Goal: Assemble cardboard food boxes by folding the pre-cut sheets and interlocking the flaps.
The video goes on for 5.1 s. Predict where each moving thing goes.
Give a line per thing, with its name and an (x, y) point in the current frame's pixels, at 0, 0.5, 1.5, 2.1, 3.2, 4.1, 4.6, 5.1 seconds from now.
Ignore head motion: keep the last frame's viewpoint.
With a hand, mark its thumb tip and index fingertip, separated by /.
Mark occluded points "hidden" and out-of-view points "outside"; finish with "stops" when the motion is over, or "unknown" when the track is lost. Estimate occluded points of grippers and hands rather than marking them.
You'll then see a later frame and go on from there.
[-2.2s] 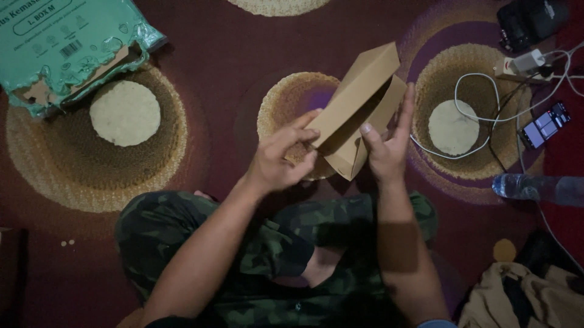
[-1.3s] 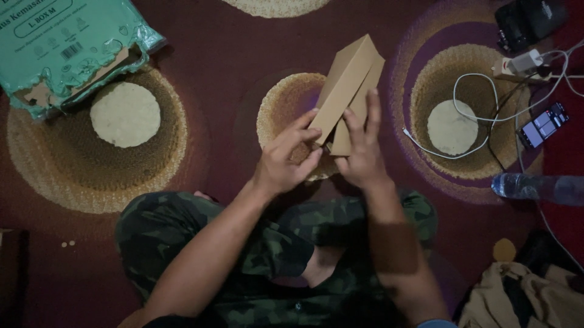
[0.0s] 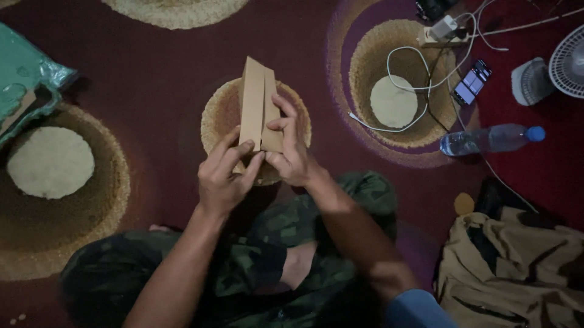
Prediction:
folded brown cardboard food box: (259, 108) (252, 107) (253, 105) (244, 111) outside outside stops
left hand: (259, 153)/(252, 145) (257, 153)/(250, 146) (252, 148)/(246, 131) (252, 151)/(231, 139) outside outside (28, 127)/(26, 130) (15, 112)/(20, 105)
right hand: (267, 152)/(269, 129) (265, 153)/(266, 132) (260, 144)/(263, 122) (247, 179)/(258, 111) unknown

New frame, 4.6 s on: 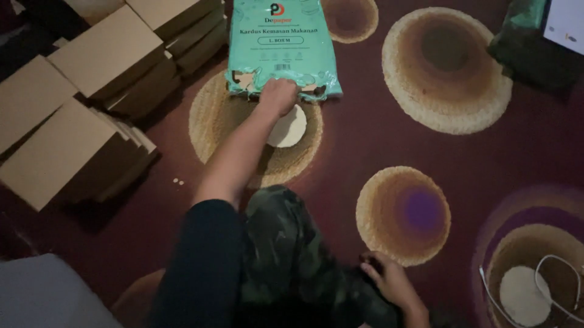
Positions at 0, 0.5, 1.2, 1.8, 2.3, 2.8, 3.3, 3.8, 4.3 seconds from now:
pre-cut brown cardboard sheet: hidden hidden hidden (274, 92) (275, 101) (290, 126) (287, 123) (283, 122) (288, 125)
left hand: (293, 99)/(290, 99) (293, 87)/(298, 86) (297, 88)/(296, 93) (299, 111)/(298, 102) (297, 123)/(291, 120) (304, 148)/(298, 135) (280, 170)/(284, 137) (268, 165)/(273, 133) (251, 135)/(236, 125)

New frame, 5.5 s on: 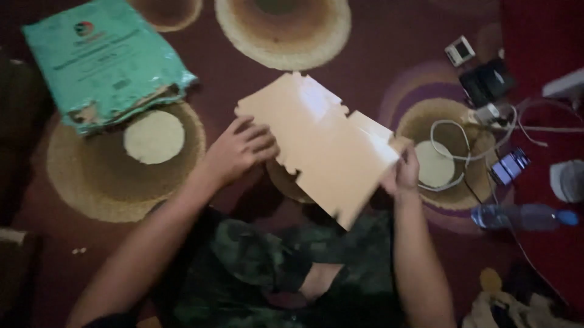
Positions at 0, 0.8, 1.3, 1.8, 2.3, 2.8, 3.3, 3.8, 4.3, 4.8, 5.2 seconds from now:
pre-cut brown cardboard sheet: (321, 146) (295, 130) (302, 128) (301, 128) (300, 128) (302, 126) (300, 127) (297, 122) (299, 117) (295, 111) (295, 110)
left hand: (269, 155)/(274, 151) (269, 162)/(249, 151) (277, 156)/(279, 154) (273, 163)/(274, 156) (274, 168)/(277, 155) (278, 162)/(281, 153) (304, 192)/(305, 176) (313, 183)/(308, 172) (321, 166)/(314, 164) (306, 147)/(309, 154) (310, 149)/(312, 153)
right hand: (404, 142)/(386, 136) (340, 158)/(347, 147) (329, 163)/(325, 154) (326, 166)/(324, 155) (324, 169)/(323, 155) (333, 160)/(332, 151) (324, 185)/(335, 177) (323, 166)/(327, 172) (327, 153)/(328, 157) (313, 170)/(314, 156) (310, 167)/(320, 151)

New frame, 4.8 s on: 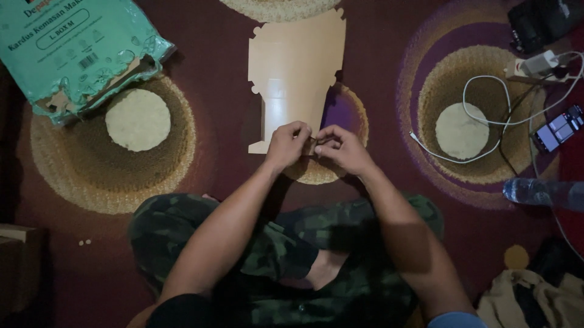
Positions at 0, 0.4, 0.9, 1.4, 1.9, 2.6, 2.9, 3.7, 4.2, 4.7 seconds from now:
pre-cut brown cardboard sheet: (294, 82) (293, 79) (297, 88) (295, 86) (318, 80) (321, 74) (320, 77) (329, 83) (333, 89) (329, 88)
left hand: (308, 126)/(312, 134) (313, 128)/(316, 133) (323, 150)/(324, 147) (308, 144)/(303, 154) (302, 138)/(288, 130) (307, 134)/(306, 136) (316, 145)/(313, 144) (317, 141)/(316, 142) (312, 145)/(299, 145) (282, 142)/(275, 140)
right hand: (317, 152)/(319, 135) (315, 147)/(326, 127) (331, 124)/(332, 133) (323, 139)/(325, 139) (325, 136)/(330, 138) (328, 131)/(331, 130) (337, 124)/(347, 114) (346, 133)/(345, 114) (350, 142)/(359, 123) (339, 139)/(338, 122)

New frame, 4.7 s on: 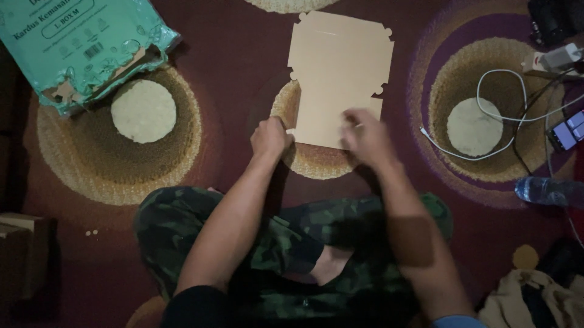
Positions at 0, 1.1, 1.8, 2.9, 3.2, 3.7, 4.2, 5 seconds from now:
pre-cut brown cardboard sheet: (338, 80) (338, 79) (341, 77) (328, 84) (327, 81) (328, 85) (329, 93) (329, 86)
left hand: (288, 135)/(281, 133) (296, 139)/(306, 139) (300, 138)/(295, 134) (307, 133)/(302, 133) (312, 133)/(303, 127) (309, 139)/(292, 126) (287, 131)/(271, 122) (301, 131)/(309, 129)
right hand: (347, 133)/(346, 116) (323, 168)/(316, 140) (353, 152)/(352, 126) (354, 135)/(363, 132) (348, 136)/(358, 122) (345, 138)/(367, 125) (394, 133)/(409, 126) (354, 134)/(354, 123)

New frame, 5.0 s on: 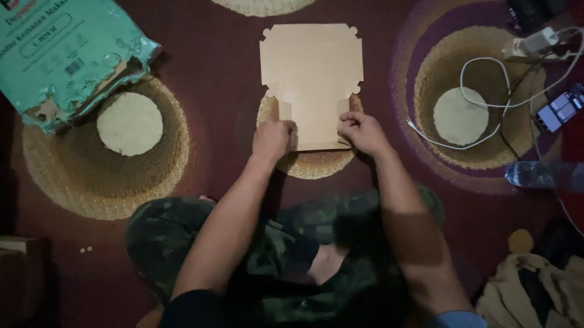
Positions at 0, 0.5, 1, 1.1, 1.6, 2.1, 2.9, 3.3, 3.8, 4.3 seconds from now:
pre-cut brown cardboard sheet: (312, 87) (312, 89) (293, 129) (292, 128) (309, 115) (320, 118) (314, 110) (314, 108) (313, 111) (311, 123)
left hand: (287, 134)/(295, 131) (291, 132)/(286, 127) (257, 130)/(234, 117) (256, 134)/(234, 123) (266, 121)/(257, 113) (271, 125)/(267, 117) (290, 125)/(293, 124) (298, 137)/(297, 128) (290, 131)/(290, 126) (273, 114)/(257, 100)
right hand: (341, 132)/(340, 121) (341, 131)/(351, 110) (342, 133)/(349, 125) (340, 129)/(345, 120) (339, 121)/(339, 115) (353, 131)/(362, 123) (349, 124)/(350, 116) (333, 141)/(337, 115) (325, 142)/(338, 115) (355, 122)/(372, 111)

